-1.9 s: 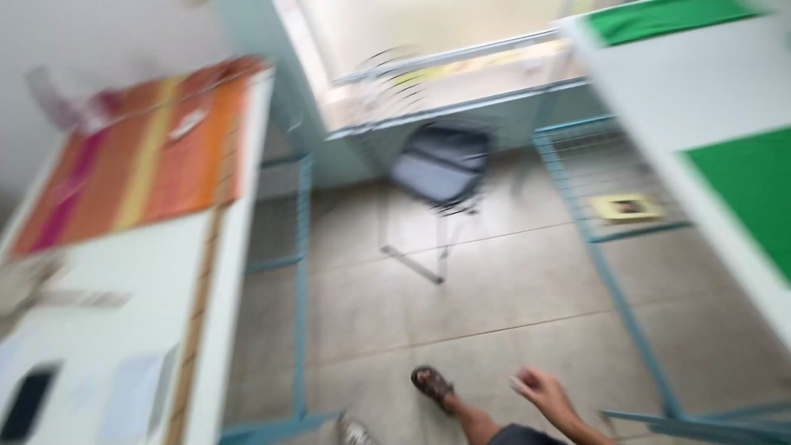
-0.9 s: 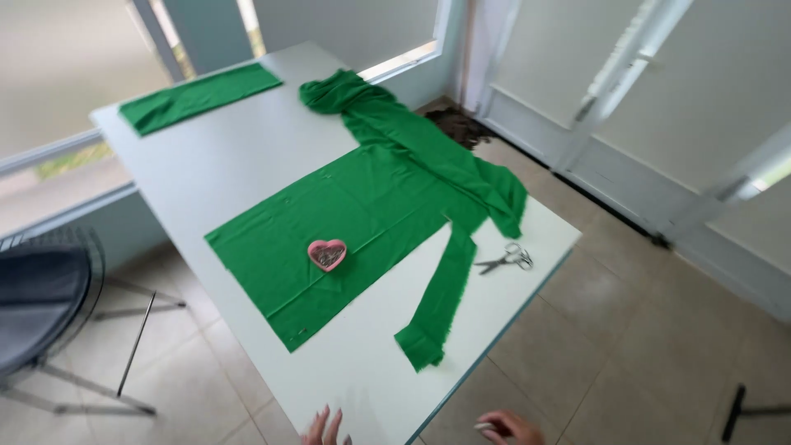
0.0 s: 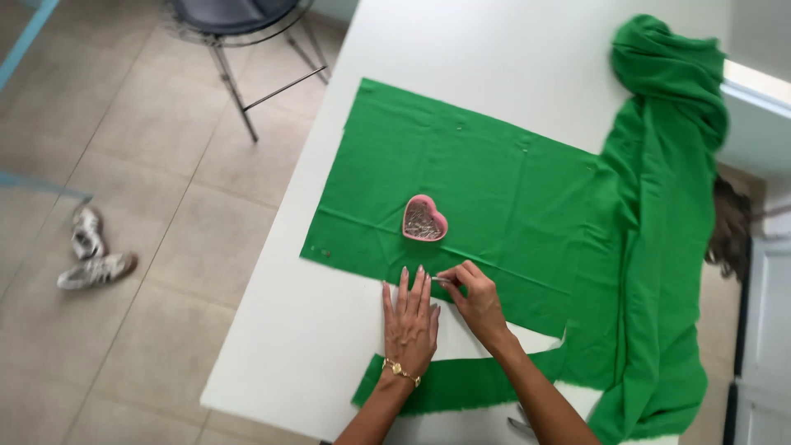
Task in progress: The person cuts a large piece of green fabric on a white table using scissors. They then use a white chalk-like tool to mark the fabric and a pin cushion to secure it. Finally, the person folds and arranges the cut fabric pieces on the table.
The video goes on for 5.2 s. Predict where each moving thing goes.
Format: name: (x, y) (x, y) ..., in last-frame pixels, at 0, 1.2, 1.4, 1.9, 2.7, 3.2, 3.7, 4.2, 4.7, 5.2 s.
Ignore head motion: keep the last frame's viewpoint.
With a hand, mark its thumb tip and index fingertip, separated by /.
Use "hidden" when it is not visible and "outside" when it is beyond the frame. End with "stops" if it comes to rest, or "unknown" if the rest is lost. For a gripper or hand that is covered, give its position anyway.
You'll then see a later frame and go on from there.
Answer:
white tailor's chalk: (439, 279) (444, 271) (445, 282) (450, 278) (444, 283) (552, 264) (582, 359) (573, 362) (574, 359) (566, 345)
left hand: (439, 306)/(429, 275) (464, 312)/(453, 285) (467, 314)/(458, 288) (471, 318)/(463, 290) (473, 320)/(463, 291) (477, 317)/(480, 298) (547, 325)/(547, 329) (552, 329)/(552, 329) (555, 330)/(553, 333) (561, 242)/(563, 238)
right hand: (439, 283)/(439, 279) (446, 275)/(448, 270) (448, 286)/(450, 282) (453, 278)/(454, 279) (447, 284)/(451, 284) (553, 268)/(558, 265) (578, 362)/(583, 356) (572, 362)/(576, 355) (571, 359)/(573, 345) (566, 345)/(570, 342)

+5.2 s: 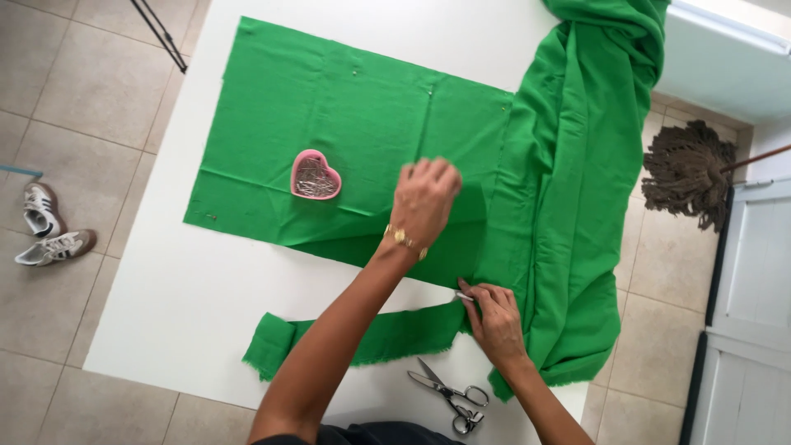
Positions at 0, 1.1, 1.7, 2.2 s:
white tailor's chalk: (463, 297) (432, 248) (418, 254) (437, 248)
left hand: (455, 189)/(455, 184) (428, 299)/(429, 269) stops
right hand: (463, 297)/(467, 293) (434, 252)/(434, 250) (420, 254)/(422, 255) (440, 248)/(439, 247)

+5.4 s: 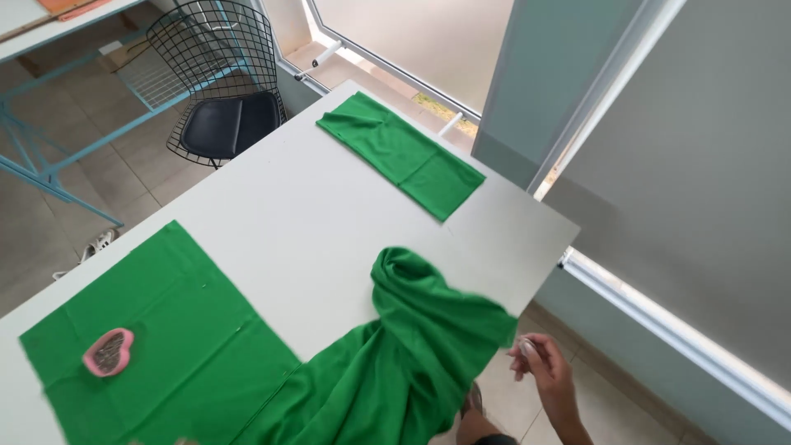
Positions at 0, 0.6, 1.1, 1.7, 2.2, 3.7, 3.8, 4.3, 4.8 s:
white tailor's chalk: (523, 345) hidden hidden hidden hidden (405, 173) (401, 174) (407, 168) (405, 169)
rectangular green fabric piece: (402, 155) (418, 125) (420, 124) (413, 132) (414, 138) (350, 184) stops
left hand: (201, 412)/(170, 404) (431, 224)/(422, 218) (412, 208)/(413, 210) (413, 207)/(419, 210) (392, 159)/(383, 177) (400, 170)/(402, 156) (400, 168)/(401, 155) (402, 185)/(395, 159) (418, 188)/(397, 158)
right hand: (527, 347)/(518, 342) (440, 222)/(445, 213) (448, 206)/(450, 209) (442, 217)/(445, 218) (445, 187)/(445, 190) (406, 179)/(403, 171) (404, 180)/(404, 175) (407, 171)/(401, 165) (407, 172)/(406, 166)

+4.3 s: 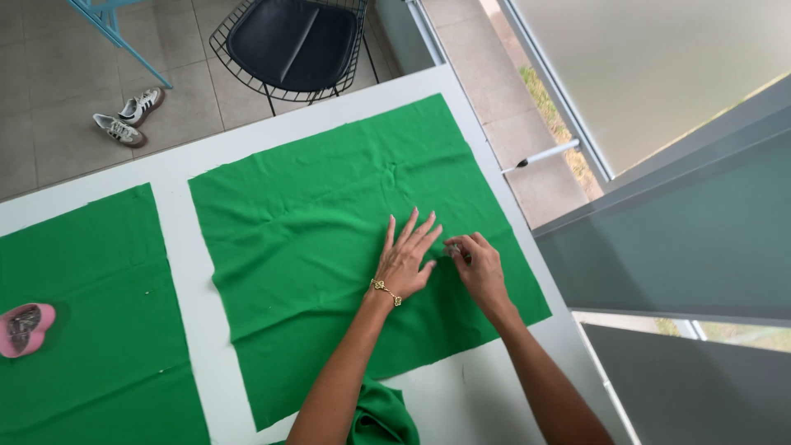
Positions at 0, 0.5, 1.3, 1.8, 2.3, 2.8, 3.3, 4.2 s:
white tailor's chalk: (452, 250) (452, 245) (448, 256) (490, 267) (559, 363) (494, 267) (209, 400) hidden
large green fabric sheet: (383, 418) (383, 418) (383, 418) (383, 418) (383, 418) (383, 418) (383, 418) outside
rectangular green fabric piece: (361, 253) (361, 253) (361, 253) (361, 253) (361, 253) (368, 235) (279, 272) (310, 247)
left hand: (436, 264)/(444, 228) (455, 281)/(449, 225) (455, 282)/(448, 226) (456, 284)/(448, 226) (337, 379)/(334, 351) outside outside outside
right hand: (451, 253)/(447, 243) (453, 249)/(454, 242) (448, 258)/(449, 251) (491, 268)/(493, 262) (561, 363)/(568, 356) (492, 265)/(501, 260) (207, 403)/(212, 391) (390, 423)/(396, 415)

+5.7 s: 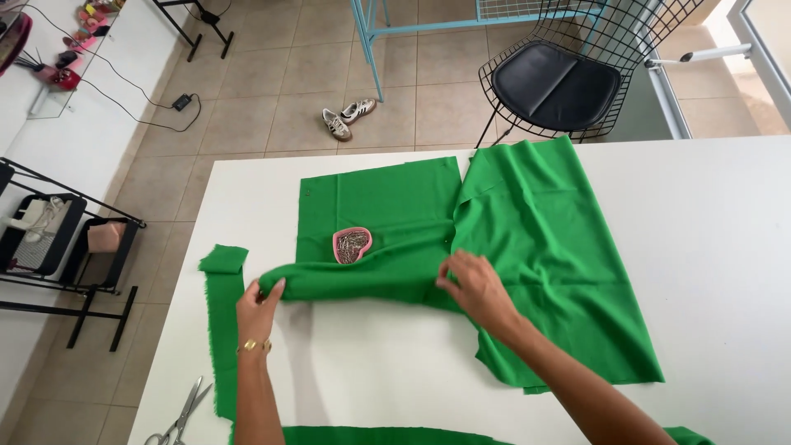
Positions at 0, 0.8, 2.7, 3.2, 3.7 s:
large green fabric sheet: (383, 436) (383, 436) (495, 427) (500, 400) (481, 387)
pinned green fabric panel: (377, 241) (400, 213) stops
rectangular green fabric piece: (550, 266) (535, 267) (553, 189) stops
left hand: (282, 281)/(265, 303) (491, 350)/(495, 330) unknown
right hand: (437, 282)/(443, 276) (608, 364)/(609, 348) outside outside outside

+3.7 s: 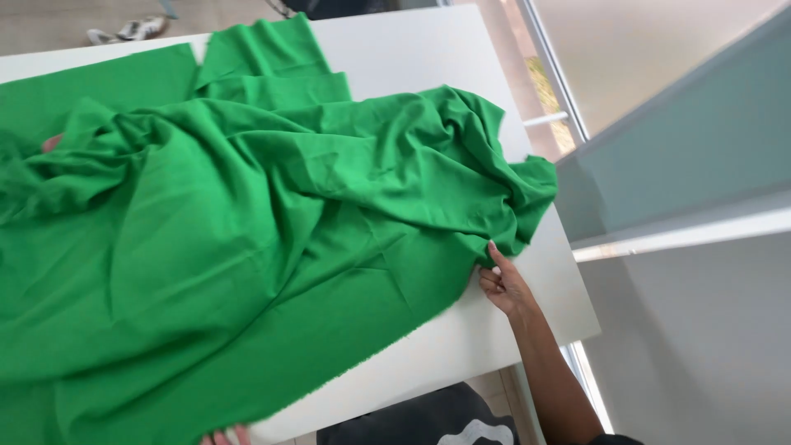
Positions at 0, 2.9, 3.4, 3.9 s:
large green fabric sheet: (247, 253) (199, 232) (219, 227) (200, 241)
right hand: (488, 247)/(487, 255) (508, 316)/(517, 334) (546, 313)/(553, 326) (534, 311)/(560, 318)

